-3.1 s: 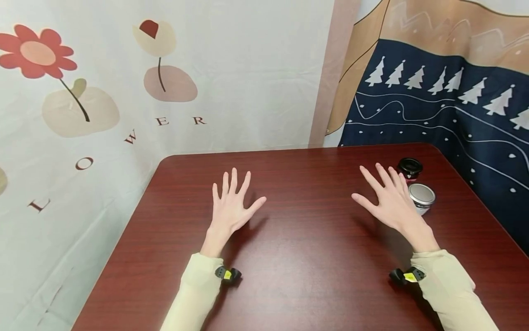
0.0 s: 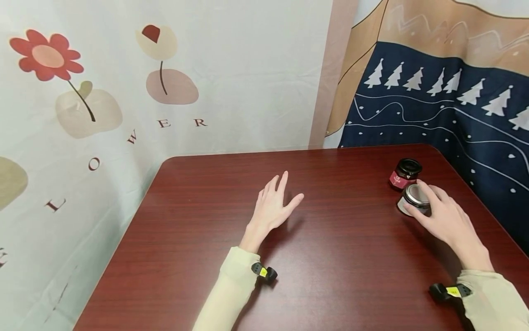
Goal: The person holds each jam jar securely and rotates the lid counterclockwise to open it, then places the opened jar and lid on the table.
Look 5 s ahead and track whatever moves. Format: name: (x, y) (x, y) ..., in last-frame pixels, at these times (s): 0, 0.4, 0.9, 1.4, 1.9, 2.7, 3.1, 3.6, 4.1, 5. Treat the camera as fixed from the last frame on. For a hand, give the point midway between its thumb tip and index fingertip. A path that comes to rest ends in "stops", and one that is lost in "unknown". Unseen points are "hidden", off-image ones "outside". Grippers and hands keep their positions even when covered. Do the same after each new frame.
glass jam jar with white label: (411, 203) (411, 203) (409, 203) (406, 202) (404, 203) (394, 201) (392, 202) (389, 200) (385, 203) (384, 205)
silver metal jar lid: (418, 194) (418, 194) (416, 194) (413, 194) (409, 194) (399, 193) (396, 194) (392, 195) (387, 197) (385, 200)
right hand: (405, 192) (408, 193) (408, 192) (403, 192) (399, 193) (389, 193) (386, 195) (383, 196) (377, 200) (373, 204)

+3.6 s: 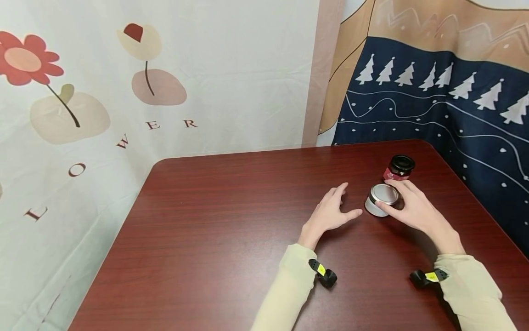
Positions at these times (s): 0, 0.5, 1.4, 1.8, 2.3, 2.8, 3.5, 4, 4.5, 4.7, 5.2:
glass jam jar with white label: (379, 202) (375, 205) (373, 207) (374, 207) (371, 202) (368, 200) (357, 199) (351, 197) (340, 197) (335, 197) (325, 198)
silver metal jar lid: (384, 194) (379, 197) (377, 200) (378, 200) (376, 196) (372, 193) (361, 190) (355, 189) (344, 189) (339, 189) (328, 189)
left hand: (348, 197) (358, 201) (369, 206) (371, 206) (369, 201) (366, 200) (356, 198) (349, 198) (339, 198) (334, 199) (324, 198)
right hand: (376, 194) (370, 198) (366, 203) (368, 202) (366, 197) (362, 194) (352, 191) (346, 190) (334, 191) (330, 192) (318, 191)

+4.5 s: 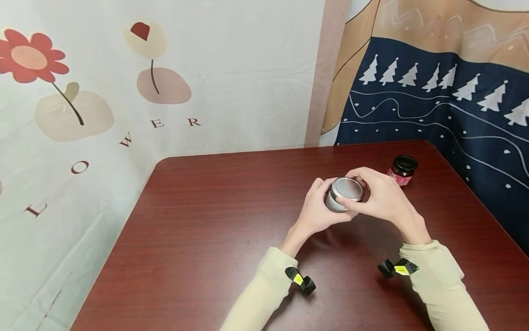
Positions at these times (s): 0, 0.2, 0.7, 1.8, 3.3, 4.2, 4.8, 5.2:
glass jam jar with white label: (343, 197) (339, 197) (328, 197) (299, 201) (289, 199) (288, 201) stops
silver metal jar lid: (347, 188) (343, 189) (332, 189) (302, 192) (292, 190) (293, 193) stops
left hand: (342, 198) (338, 198) (327, 198) (298, 201) (284, 199) (287, 203) (286, 203) (289, 208)
right hand: (338, 191) (333, 191) (321, 190) (292, 195) (281, 192) (281, 194) (280, 196) (279, 199)

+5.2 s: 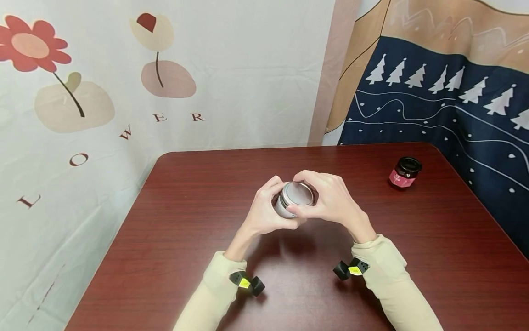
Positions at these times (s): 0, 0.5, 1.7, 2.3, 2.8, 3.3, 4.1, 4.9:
left hand: (294, 206) (292, 212) (287, 197) (287, 196) (291, 200) (293, 207) (293, 204) (286, 199)

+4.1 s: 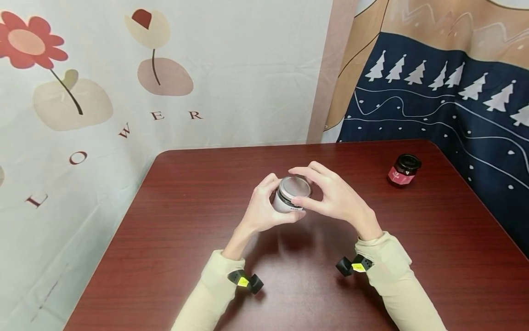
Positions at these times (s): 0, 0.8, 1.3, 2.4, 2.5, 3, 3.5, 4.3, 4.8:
silver metal jar lid: (295, 188) (296, 187) (297, 188) (297, 189) (298, 190) (300, 188) (302, 181) (306, 173) (307, 169)
left hand: (292, 203) (285, 197) (285, 198) (289, 201) (290, 201) (291, 204) (291, 201) (289, 197) (285, 194)
right hand: (285, 188) (285, 189) (286, 192) (287, 193) (287, 194) (288, 192) (293, 184) (299, 176) (300, 174)

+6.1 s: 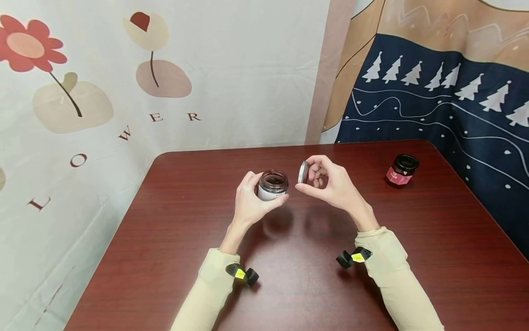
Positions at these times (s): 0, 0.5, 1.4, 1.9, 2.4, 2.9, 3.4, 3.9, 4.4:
glass jam jar with white label: (272, 187) (269, 184) (266, 179) (262, 177) (259, 178) (257, 180) (256, 182) stops
silver metal jar lid: (303, 173) (300, 172) (298, 169) (297, 167) (293, 172) (291, 178) (288, 183) stops
left hand: (272, 187) (268, 184) (266, 178) (262, 177) (258, 177) (255, 179) (253, 182) stops
right hand: (296, 177) (293, 176) (290, 172) (290, 169) (286, 173) (285, 178) (281, 185) stops

